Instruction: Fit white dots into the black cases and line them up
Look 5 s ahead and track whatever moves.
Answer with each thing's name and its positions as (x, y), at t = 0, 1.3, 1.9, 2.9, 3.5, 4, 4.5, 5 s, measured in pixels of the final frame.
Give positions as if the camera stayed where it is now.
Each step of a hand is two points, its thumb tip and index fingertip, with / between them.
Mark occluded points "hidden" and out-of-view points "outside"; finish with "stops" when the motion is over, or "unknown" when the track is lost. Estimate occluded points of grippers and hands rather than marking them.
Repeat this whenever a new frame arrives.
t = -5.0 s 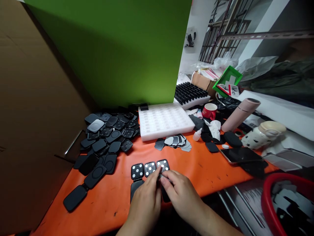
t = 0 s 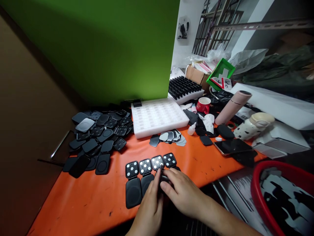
black hinged case with white dots: (160, 182) (157, 184) (159, 184) (158, 185) (150, 192) (157, 192) (158, 188) (160, 192)
slim silver metal tool: (165, 177) (165, 170) (165, 177) hidden (163, 174) (167, 177) (172, 181) hidden
left hand: (160, 193)/(159, 171) (165, 195)/(158, 172) (160, 193)/(159, 170) (159, 192)/(156, 171) (153, 183)/(156, 176) (148, 204)/(162, 180) (159, 188)/(162, 178) (160, 195)/(166, 181)
right hand: (164, 181)/(162, 181) (167, 167)/(161, 177) (165, 179)/(162, 183) (162, 179)/(159, 184) (165, 171)/(160, 182) (163, 180)/(163, 195) (171, 172)/(169, 187) (168, 180)/(169, 195)

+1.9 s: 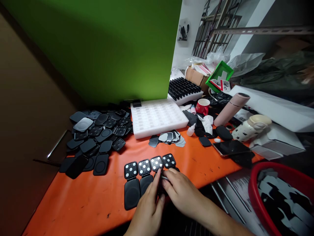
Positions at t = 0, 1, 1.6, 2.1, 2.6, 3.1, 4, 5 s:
black hinged case with white dots: (160, 185) (159, 186) (151, 193) (157, 193) (158, 188) (160, 193) (166, 193) (179, 174)
slim silver metal tool: (165, 178) hidden (163, 174) (168, 178) (172, 182) hidden hidden (195, 178)
left hand: (160, 194)/(159, 170) (159, 193)/(156, 171) (153, 183)/(156, 176) (148, 205)/(162, 181) (159, 188)/(162, 179) (160, 196)/(166, 182) (161, 201)/(169, 182) (177, 164)/(177, 160)
right hand: (165, 179)/(162, 184) (162, 180)/(159, 184) (165, 172)/(161, 183) (164, 180)/(164, 195) (172, 172)/(169, 188) (168, 181)/(169, 195) (170, 182)/(172, 196) (189, 173)/(191, 179)

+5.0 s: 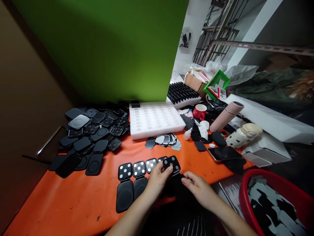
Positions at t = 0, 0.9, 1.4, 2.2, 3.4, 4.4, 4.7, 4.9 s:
black hinged case with white dots: (175, 177) (182, 161) stops
black hinged case with white dots: (97, 156) (97, 156) (115, 166) (160, 190) (159, 184) (162, 195) (165, 195) (165, 196)
slim silver metal tool: (189, 181) (193, 161) (180, 163) (171, 163) (165, 182) (173, 168) stops
left hand: (172, 167)/(172, 163) (129, 163)/(126, 155) unknown
right hand: (183, 177)/(185, 182) (191, 162)/(187, 157) (180, 165)/(176, 162) (166, 160)/(166, 166) (157, 183)/(162, 188) (167, 168)/(165, 172) (167, 170)/(165, 176) (166, 171)/(165, 176)

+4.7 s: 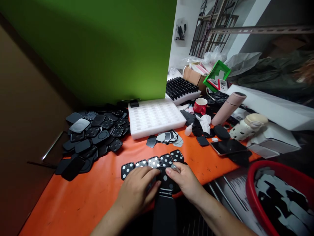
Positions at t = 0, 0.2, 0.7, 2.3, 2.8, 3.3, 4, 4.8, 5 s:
black hinged case with white dots: (166, 194) (166, 195) (165, 194) (178, 190) (175, 190) (175, 184) (157, 178) (157, 184) (158, 186)
slim silver metal tool: (174, 167) (174, 168) (173, 169) (185, 163) (181, 163) (183, 159) (160, 175) stops
left hand: (157, 182)/(159, 173) (156, 182)/(161, 173) (154, 179)/(149, 177) unknown
right hand: (167, 169)/(166, 174) (166, 170)/(166, 175) (165, 171)/(171, 178) (178, 166)/(184, 173) (176, 166)/(181, 173) (176, 161)/(176, 167) (161, 176)/(160, 180) (159, 171)/(158, 180) (160, 171)/(161, 181)

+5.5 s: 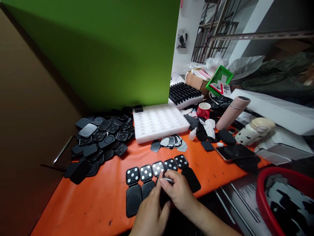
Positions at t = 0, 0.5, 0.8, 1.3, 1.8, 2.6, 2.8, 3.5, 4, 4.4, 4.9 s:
black hinged case with white dots: (188, 174) (188, 174) (188, 174) (188, 174) (188, 174) (188, 174) (188, 174) (183, 163) (183, 163) (187, 173) (187, 173)
black hinged case with white dots: (162, 193) (154, 189) (156, 192) (148, 186) (159, 194) (164, 188) (167, 199) (199, 172) (199, 168) stops
left hand: (166, 203)/(164, 176) (156, 183)/(159, 177) (155, 194)/(159, 181) (147, 179)/(150, 173) (155, 200)/(163, 187) (160, 199)/(167, 182) (162, 207)/(173, 188) (188, 181)/(185, 164) (207, 193)/(201, 170) (204, 190)/(200, 171) (211, 198)/(206, 175)
right hand: (162, 180)/(163, 185) (165, 173)/(161, 183) (163, 178)/(160, 190) (169, 170)/(163, 186) (164, 180)/(164, 190) (167, 180)/(168, 195) (169, 184)/(172, 198) (201, 166)/(201, 175) (200, 164)/(199, 160) (208, 161)/(203, 158) (195, 161)/(188, 155)

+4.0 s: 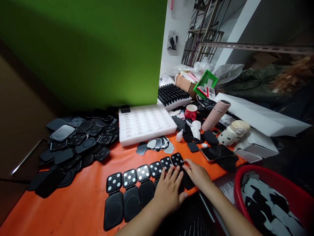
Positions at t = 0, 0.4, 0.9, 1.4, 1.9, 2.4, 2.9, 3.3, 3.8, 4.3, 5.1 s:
black hinged case with white dots: (168, 167) (172, 176) stops
black hinged case with white dots: hidden hidden hidden hidden hidden hidden hidden hidden (90, 164) (30, 181) (131, 201)
slim silver metal tool: hidden hidden hidden hidden hidden hidden hidden hidden (182, 210) (159, 197) (166, 201)
left hand: (189, 196)/(185, 173) (187, 193)/(184, 173) (193, 201)/(189, 177) (189, 200)/(190, 179) (163, 213)/(168, 202) (171, 227)/(177, 218) (172, 226)/(178, 217) (119, 178)/(121, 169) (101, 158)/(102, 146) (46, 179)/(44, 172) (133, 194)/(143, 191)
right hand: (185, 166)/(184, 162) (191, 163)/(187, 160) (180, 163)/(174, 157) (188, 159)/(184, 154) (192, 220)/(187, 217) (188, 197)/(187, 204) (206, 199)/(202, 192) (205, 202)/(201, 199) (175, 208)/(172, 202) (151, 198)/(148, 199) (157, 210)/(143, 223)

